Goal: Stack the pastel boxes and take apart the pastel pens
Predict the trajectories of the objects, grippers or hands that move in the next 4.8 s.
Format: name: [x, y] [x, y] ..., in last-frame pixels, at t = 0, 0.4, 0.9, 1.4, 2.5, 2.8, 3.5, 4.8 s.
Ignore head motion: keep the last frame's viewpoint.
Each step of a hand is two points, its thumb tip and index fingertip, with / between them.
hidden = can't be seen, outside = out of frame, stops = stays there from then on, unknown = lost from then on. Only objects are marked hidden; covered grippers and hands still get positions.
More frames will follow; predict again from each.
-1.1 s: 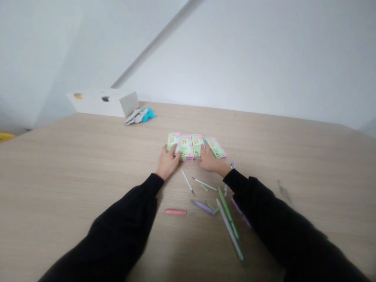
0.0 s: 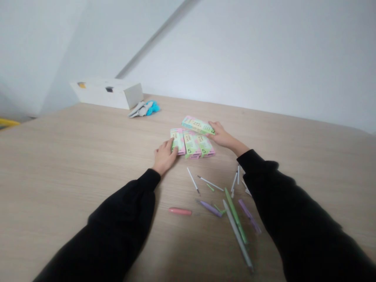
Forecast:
pastel pen box: [198, 126] [192, 138] [191, 138] [191, 138] [190, 135] stops
left hand: [177, 147]/[174, 138] [177, 145]/[175, 138] [184, 154]/[178, 137] [183, 151]/[178, 136] [184, 149]/[177, 136] [184, 149]/[176, 135] [183, 149]/[176, 134] [177, 146]/[173, 134]
right hand: [205, 134]/[206, 123] [200, 146]/[198, 132] [199, 162]/[205, 133] [195, 155]/[196, 136] [198, 156]/[202, 129] [205, 157]/[208, 130] [202, 149]/[207, 127] [217, 150]/[212, 144]

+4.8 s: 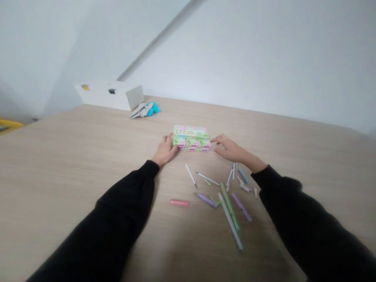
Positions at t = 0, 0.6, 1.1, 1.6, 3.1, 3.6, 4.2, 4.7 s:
pink pen barrel: [180, 203] [181, 201] [183, 188] [183, 180] [182, 199] [185, 202] [187, 206] [188, 206]
white pen refill: [207, 178] [202, 173] [212, 161] [216, 190] [182, 223] [186, 225] [189, 231] [198, 220]
white pen refill: [192, 175] [192, 175] [192, 175] [192, 175] hidden [189, 221] [191, 222] [200, 213]
left hand: [176, 145]/[173, 134] [180, 204]/[180, 190] [185, 188]/[185, 188] [194, 179]/[188, 187] [200, 196]/[192, 211] [203, 201]/[201, 215] [205, 206]/[199, 225] [206, 206]/[209, 218]
right hand: [214, 148]/[209, 143] [208, 175]/[207, 176] [214, 165]/[211, 167] [211, 191]/[213, 188] [194, 207]/[196, 202] [195, 211]/[199, 209] [199, 214]/[202, 224] [206, 206]/[210, 214]

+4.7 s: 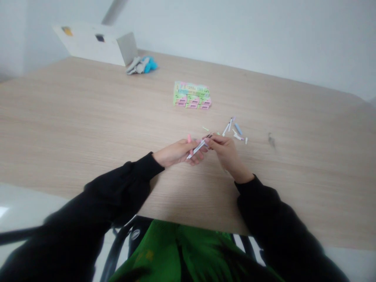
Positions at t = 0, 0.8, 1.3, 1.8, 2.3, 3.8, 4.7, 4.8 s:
white pen refill: [197, 148] [200, 138] [196, 136] [194, 133] [196, 144] [197, 136] [198, 140] [198, 139]
white pen refill: [199, 149] [202, 139] [197, 136] [196, 133] [198, 144] [200, 136] [202, 141] [201, 140]
white pen refill: [226, 128] [226, 128] [226, 128] [229, 123] [208, 138] [211, 137] [210, 141] [210, 140]
left hand: [204, 140]/[206, 152] [204, 143]/[201, 150] [199, 139]/[198, 146] [198, 136]/[196, 143] [204, 138]/[204, 148] [200, 140]/[195, 150] [201, 145]/[195, 154] [200, 144]/[195, 153]
right hand: [204, 139]/[207, 147] [226, 127]/[221, 129] [230, 123]/[232, 122] [229, 119]/[230, 120] [206, 132]/[205, 140] [231, 130]/[228, 127] [247, 134]/[247, 137] [247, 134]/[247, 138]

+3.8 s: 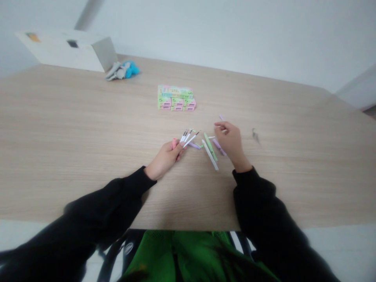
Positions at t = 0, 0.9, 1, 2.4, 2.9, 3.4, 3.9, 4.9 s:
pink pen barrel: [175, 144] [177, 147] [177, 146] [175, 145] [159, 129] [161, 136] [167, 139] [162, 143]
white pen refill: [183, 139] [185, 142] [185, 141] [183, 140] [164, 121] [163, 130] [166, 132] [163, 138]
white pen refill: [191, 139] [193, 143] [193, 142] [190, 140] [168, 121] [166, 132] [173, 136] [169, 142]
green and white pastel pens: [210, 151] [210, 151] [210, 151] [210, 150] [211, 139] [243, 131] [251, 140] [249, 146]
left hand: [186, 143]/[182, 152] [188, 147]/[183, 156] [187, 146]/[183, 156] [186, 143]/[184, 153] [160, 128]/[160, 135] [160, 135]/[157, 135] [168, 139]/[162, 132] [151, 120]/[156, 127]
right hand: [216, 129]/[214, 127] [233, 131]/[234, 135] [233, 131]/[234, 135] [209, 151]/[212, 155] [212, 142]/[214, 144] [240, 133]/[238, 137] [251, 144]/[255, 143] [214, 116]/[212, 109]

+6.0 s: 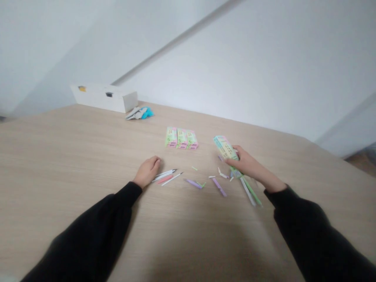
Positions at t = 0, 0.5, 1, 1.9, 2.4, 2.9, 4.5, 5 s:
pastel pen box: [192, 138] [192, 138] [191, 137] [210, 134] [206, 138] [222, 115] [206, 139] [206, 139]
pastel pen box: [226, 149] [206, 138] [206, 140] [206, 144] stops
pastel pen box: hidden hidden hidden [191, 140] [191, 140] [191, 140] [193, 136] [219, 133]
left hand: [160, 160]/[161, 163] [161, 162]/[162, 165] [163, 165]/[163, 168] [163, 166]/[163, 167] stops
right hand: [224, 158]/[226, 149] [201, 141]/[206, 140] [187, 139]/[192, 138] [207, 139]/[211, 140] [205, 143]/[210, 140] [211, 132]/[219, 123] [191, 137]/[198, 133] [224, 147]/[226, 134]

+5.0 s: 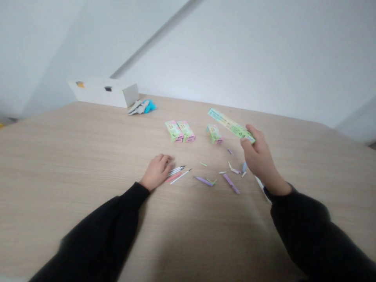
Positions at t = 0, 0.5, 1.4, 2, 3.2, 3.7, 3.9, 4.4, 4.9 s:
pastel pen box: [231, 126] [200, 181] [213, 130] [217, 130] stops
pastel pen box: [186, 129] [186, 129] [186, 129] [187, 122] [204, 189] [239, 130] [231, 135] stops
left hand: [173, 163]/[173, 161] [204, 176]/[208, 166] [166, 168]/[169, 171] [170, 170]/[172, 175] [209, 187]/[211, 183] [141, 175]/[141, 177] [148, 178]/[147, 179] [155, 190]/[157, 191] [156, 191]/[158, 194]
right hand: [238, 141]/[240, 126] [200, 203]/[204, 168] [208, 127]/[219, 116] [189, 131]/[193, 125] [196, 214]/[205, 176] [235, 136]/[240, 135] [226, 139]/[231, 137] [199, 134]/[196, 127] [186, 138]/[194, 132]

